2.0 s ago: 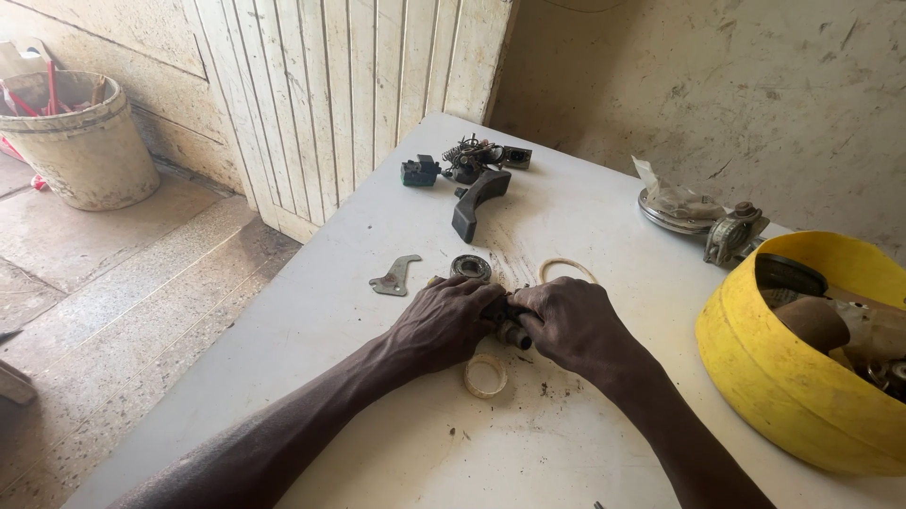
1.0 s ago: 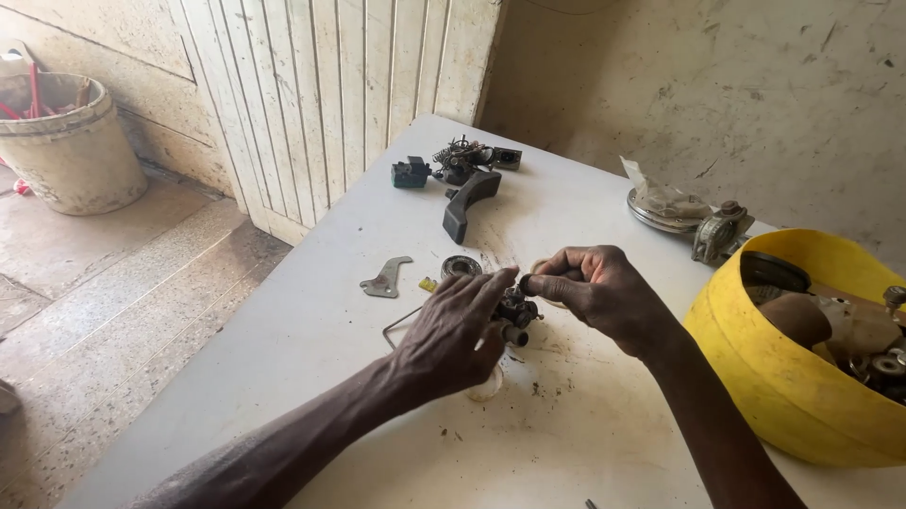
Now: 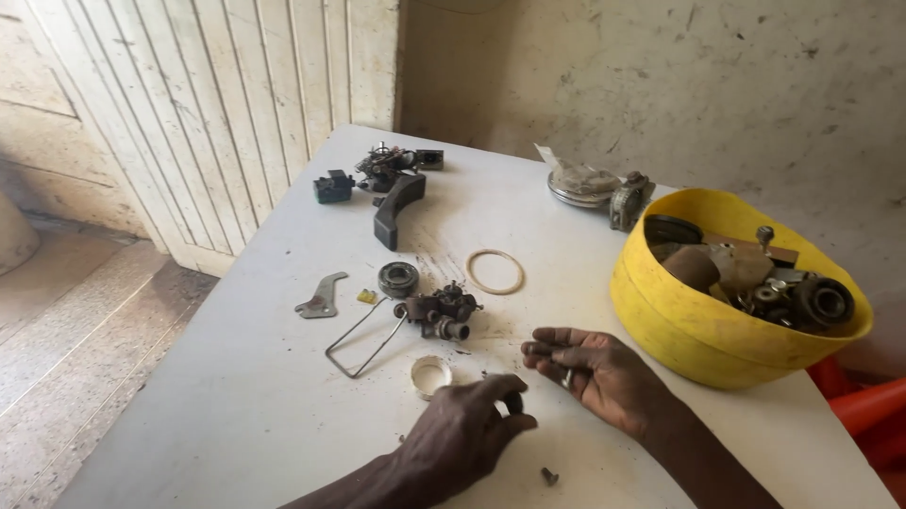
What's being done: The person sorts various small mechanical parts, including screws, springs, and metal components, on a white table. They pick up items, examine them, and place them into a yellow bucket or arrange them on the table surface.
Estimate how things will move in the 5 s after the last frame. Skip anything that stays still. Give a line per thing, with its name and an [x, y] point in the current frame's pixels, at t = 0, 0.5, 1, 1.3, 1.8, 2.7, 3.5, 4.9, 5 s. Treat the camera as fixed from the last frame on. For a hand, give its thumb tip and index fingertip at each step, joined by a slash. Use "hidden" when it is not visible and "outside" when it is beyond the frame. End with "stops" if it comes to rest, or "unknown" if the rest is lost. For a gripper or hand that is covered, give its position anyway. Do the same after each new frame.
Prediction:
small dark round nut: [512, 403] [509, 396] [512, 404] [508, 395] [519, 409] [529, 394] [532, 402] [526, 397] [525, 398]
short dark metal stud: [537, 349] [552, 361] [580, 374] [581, 383] [581, 383] [581, 383] [581, 383] hidden hidden
silver bolt: hidden [667, 452] [667, 452] [648, 425] [595, 400] [634, 380] [622, 379] [591, 384] [591, 386]
right hand: [554, 355]/[536, 337] [562, 349]/[553, 359] [590, 384]/[604, 389] [626, 449]/[614, 444] [540, 419]/[534, 397] [552, 403]/[546, 383] [568, 391]/[567, 432] [549, 405]/[541, 392] [545, 409]/[539, 406]

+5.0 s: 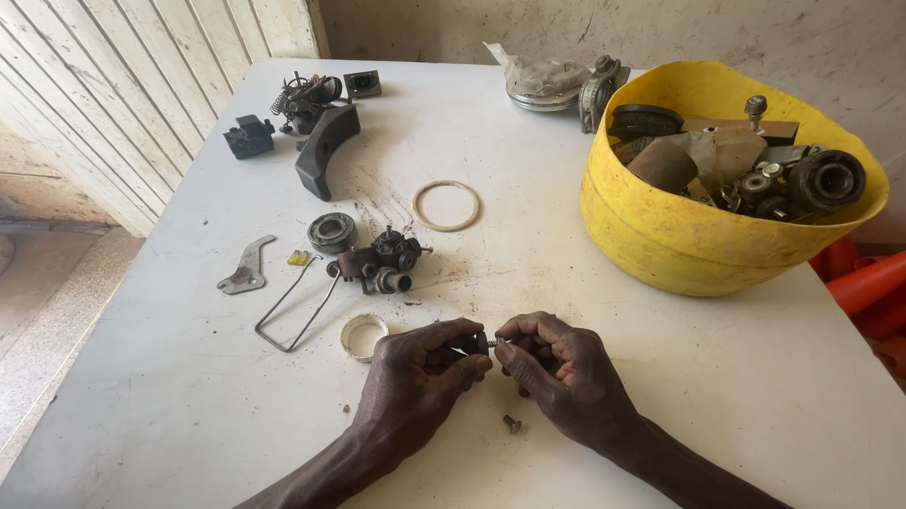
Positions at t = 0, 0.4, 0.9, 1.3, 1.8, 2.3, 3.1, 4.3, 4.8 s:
right hand: [500, 352]/[497, 347] [508, 342]/[496, 330] [508, 341]/[495, 327] [505, 346]/[493, 332] [500, 351]/[498, 330] [500, 355]/[498, 338] [497, 353]/[498, 332] [494, 365]/[496, 352] [501, 344]/[500, 376]

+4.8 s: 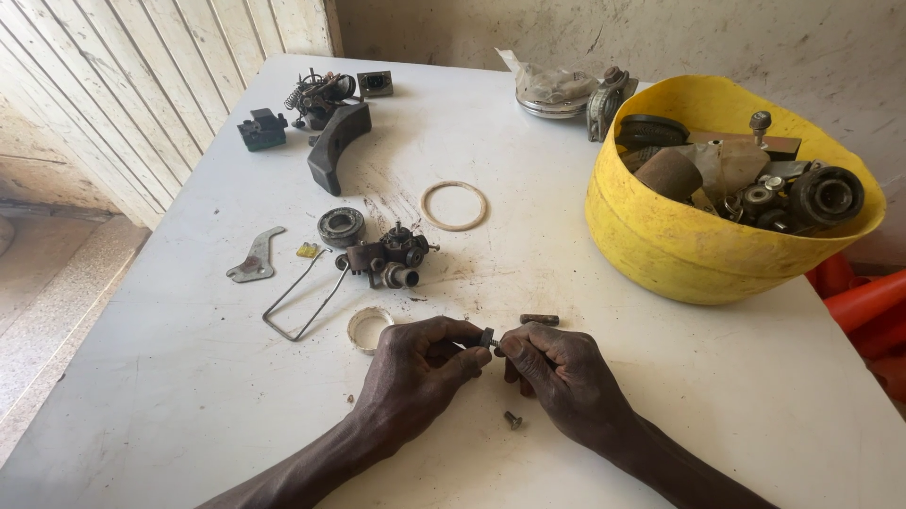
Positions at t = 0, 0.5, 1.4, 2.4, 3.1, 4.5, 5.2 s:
small dark round nut: [486, 338] [485, 338] [484, 347] [485, 356] [487, 358] [490, 360] [483, 354]
left hand: [489, 352]/[483, 340] [485, 344]/[487, 336] [475, 343]/[486, 333] [482, 346]/[483, 348] [487, 352]/[485, 357] [499, 374]/[493, 346] [499, 361]/[488, 349]

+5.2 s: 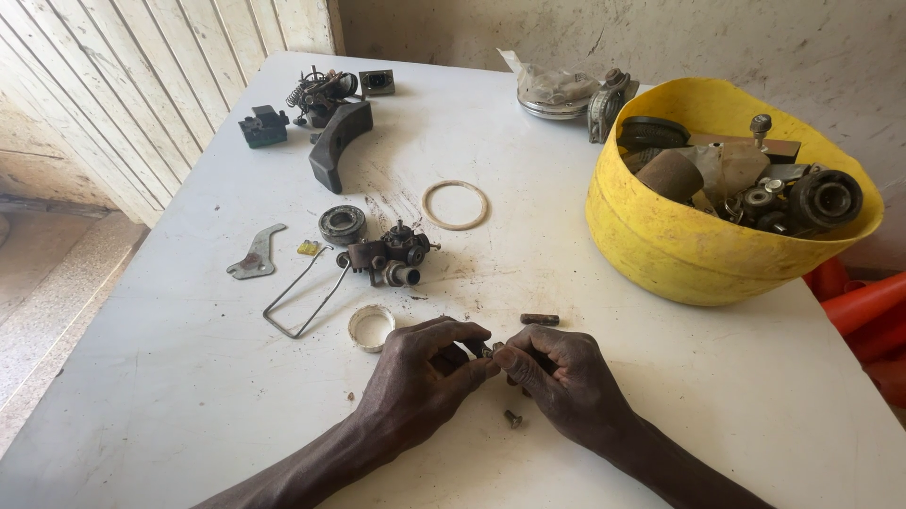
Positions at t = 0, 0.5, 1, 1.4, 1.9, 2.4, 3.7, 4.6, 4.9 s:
left hand: [500, 360]/[489, 348] [499, 367]/[492, 352] [498, 365]/[490, 351] [496, 364]/[493, 351] [498, 362]/[492, 350] [498, 363]/[490, 351] [491, 360]/[487, 353] [488, 354]/[487, 347] [482, 354]/[494, 343]
right hand: [500, 353]/[507, 376] [499, 351]/[505, 363] [503, 347]/[510, 365] [501, 354]/[495, 347] [503, 350]/[501, 342] [500, 351]/[505, 342] [500, 372]/[495, 349] [500, 366]/[497, 356] [499, 370]/[501, 363]

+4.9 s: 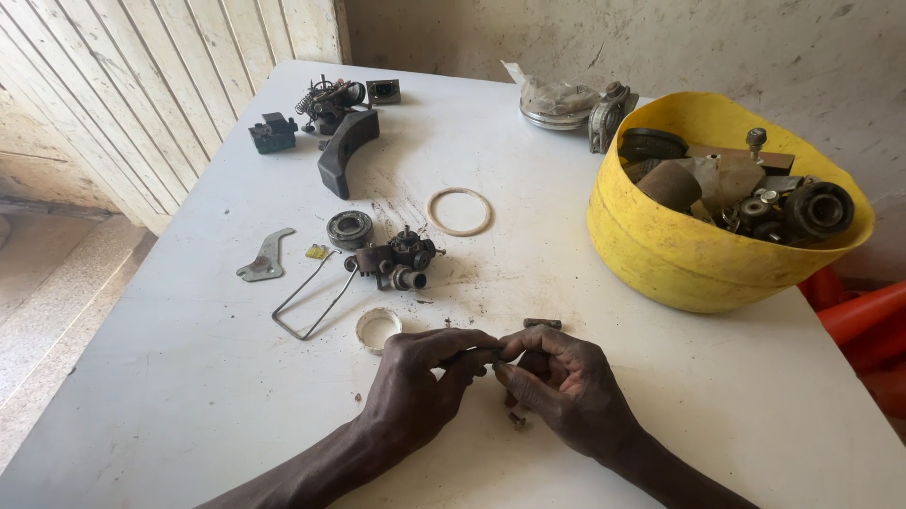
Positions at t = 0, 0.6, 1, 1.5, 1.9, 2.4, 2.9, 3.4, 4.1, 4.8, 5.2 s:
small dark round nut: [491, 355] [600, 280] hidden hidden hidden hidden hidden hidden hidden hidden hidden
short dark metal stud: [542, 324] [542, 324] [542, 324] [542, 324] [542, 324] [537, 313] [538, 312] [539, 313] [544, 301] hidden hidden
silver bolt: [500, 359] [615, 288] [801, 206] hidden hidden hidden hidden hidden hidden hidden hidden
flat hooked metal plate: [266, 257] [266, 257] [266, 257] [266, 257] [266, 257] [266, 257] [264, 246] [289, 248] [267, 226] [490, 352] [500, 344]
left hand: [486, 355]/[498, 345] [494, 364]/[499, 344] [494, 363]/[499, 352] [492, 363]/[498, 356] [496, 363]/[502, 357] [444, 300]/[454, 290] [265, 237]/[242, 203] [272, 261]/[278, 224] [256, 235]/[285, 207] [473, 320]/[485, 296] [474, 338]/[478, 314]
right hand: [502, 372]/[504, 365] [599, 295]/[596, 270] [792, 200]/[799, 202] [786, 207]/[787, 185] [593, 283]/[591, 262] [539, 321]/[540, 315] [542, 321]/[545, 310] [542, 324]/[544, 313] [547, 312]/[551, 302] [496, 367]/[497, 392] [525, 341]/[521, 342]

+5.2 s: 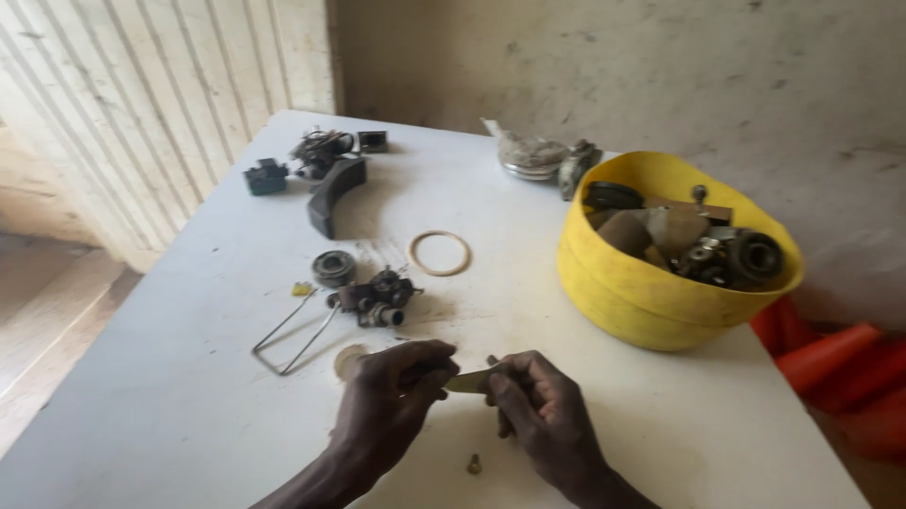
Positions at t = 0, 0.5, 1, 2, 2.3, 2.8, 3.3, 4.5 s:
flat hooked metal plate: [473, 382] [491, 369] [667, 215] hidden hidden hidden hidden hidden
short metal pipe fitting: [388, 315] [388, 315] [388, 315] [388, 311] [396, 309] [408, 306] [445, 248] [609, 194]
dark valve assembly with brown cylinder: [377, 294] [377, 294] [379, 291] [383, 288] [390, 288] [386, 289] [371, 285] [382, 276]
left hand: [447, 376]/[452, 352] [436, 364]/[445, 343] [377, 312]/[365, 280] [355, 314]/[368, 273] [360, 301]/[380, 283] [356, 280]/[374, 276] [348, 282]/[355, 264] [364, 292]/[350, 262]
right hand: [497, 379]/[493, 380] [501, 376]/[491, 362] [691, 220]/[691, 198] [380, 324]/[385, 291] [382, 318]/[382, 306] [424, 290]/[407, 293] [460, 239]/[450, 244] [426, 281]/[438, 220]

